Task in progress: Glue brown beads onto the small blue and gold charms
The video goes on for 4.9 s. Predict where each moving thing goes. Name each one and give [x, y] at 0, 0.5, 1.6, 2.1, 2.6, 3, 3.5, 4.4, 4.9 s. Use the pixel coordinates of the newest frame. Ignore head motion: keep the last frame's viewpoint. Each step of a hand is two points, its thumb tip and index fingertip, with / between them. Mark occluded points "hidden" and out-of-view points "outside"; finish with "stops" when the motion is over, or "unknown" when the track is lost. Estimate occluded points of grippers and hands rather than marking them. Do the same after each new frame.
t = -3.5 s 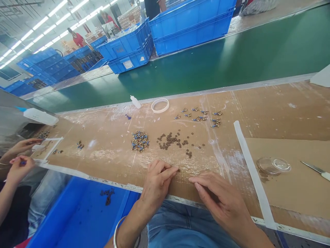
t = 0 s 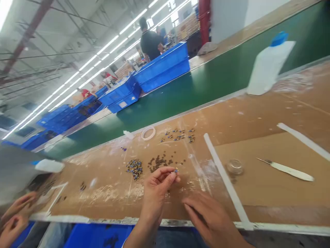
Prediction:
blue and gold charm: [176, 170] [200, 183] [196, 184] [203, 188] [213, 162] [234, 155] [235, 155] [164, 192] [168, 188]
left hand: [176, 173]/[174, 169] [202, 188]/[202, 184] [200, 191]/[195, 184] [199, 188]/[200, 184] [212, 165]/[206, 159] [232, 155]/[231, 157] [233, 155]/[232, 158] [164, 194]/[162, 193] [164, 191]/[168, 191]
right hand: [189, 203]/[181, 205] [206, 180]/[196, 176] [206, 180]/[197, 184] [210, 181]/[203, 183] [211, 188]/[205, 191] [212, 189]/[204, 190] [212, 189]/[207, 193] [192, 202]/[185, 202] [186, 207]/[179, 207]

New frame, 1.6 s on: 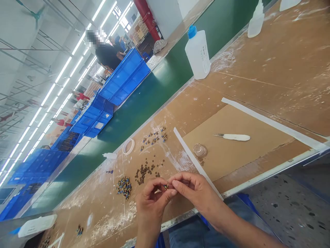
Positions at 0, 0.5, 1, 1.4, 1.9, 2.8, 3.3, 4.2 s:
blue and gold charm: [167, 186] [173, 188] [179, 158] [192, 145] [193, 145] [152, 203] [155, 197] [157, 194]
left hand: [174, 190]/[169, 186] [170, 188]/[171, 184] [177, 162]/[173, 157] [188, 146]/[190, 148] [190, 145]/[192, 147] [151, 205]/[151, 204] [152, 201]/[156, 200] [153, 200]/[158, 199]
right hand: [170, 180]/[168, 185] [173, 180]/[173, 182] [181, 183]/[177, 188] [183, 184]/[176, 188] [184, 183]/[179, 190] [171, 203]/[166, 206] [169, 210]/[165, 212] [169, 210]/[166, 213]

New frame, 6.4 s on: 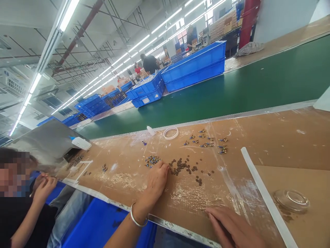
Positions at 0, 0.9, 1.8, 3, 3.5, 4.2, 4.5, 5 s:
blue and gold charm: hidden hidden hidden hidden [185, 184] [272, 180] [285, 182] [296, 182]
left hand: [167, 166]/[170, 169] [180, 192]/[185, 192] [184, 193]/[189, 190] [146, 167]/[145, 170] [188, 181]/[183, 177] [275, 185]/[263, 180] [289, 186]/[278, 182] [299, 188]/[289, 184]

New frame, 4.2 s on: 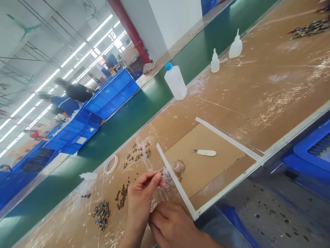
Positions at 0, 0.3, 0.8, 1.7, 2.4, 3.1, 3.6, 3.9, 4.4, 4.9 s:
small brown bead: [137, 221] [137, 221] [137, 221] [137, 221] [137, 221] [135, 220] [135, 220] [133, 235] [131, 243] [121, 220]
blue and gold charm: [161, 171] [167, 166] [170, 163] [128, 223] [131, 220] [133, 218] [131, 224] [127, 243] outside [115, 227]
left hand: [160, 175]/[160, 174] [167, 170]/[166, 169] [170, 167]/[170, 166] [124, 226]/[127, 224] [129, 223]/[133, 222] [132, 220]/[135, 221] [129, 226]/[130, 224] outside/[126, 244] outside [112, 226]/[114, 225]
right hand: [152, 219]/[153, 227] [153, 219]/[152, 222] [152, 219]/[151, 222] [152, 225]/[146, 228] [150, 227]/[145, 228] [151, 225]/[147, 226] [148, 222]/[143, 228] [133, 237]/[128, 243] outside [126, 237]/[121, 236]

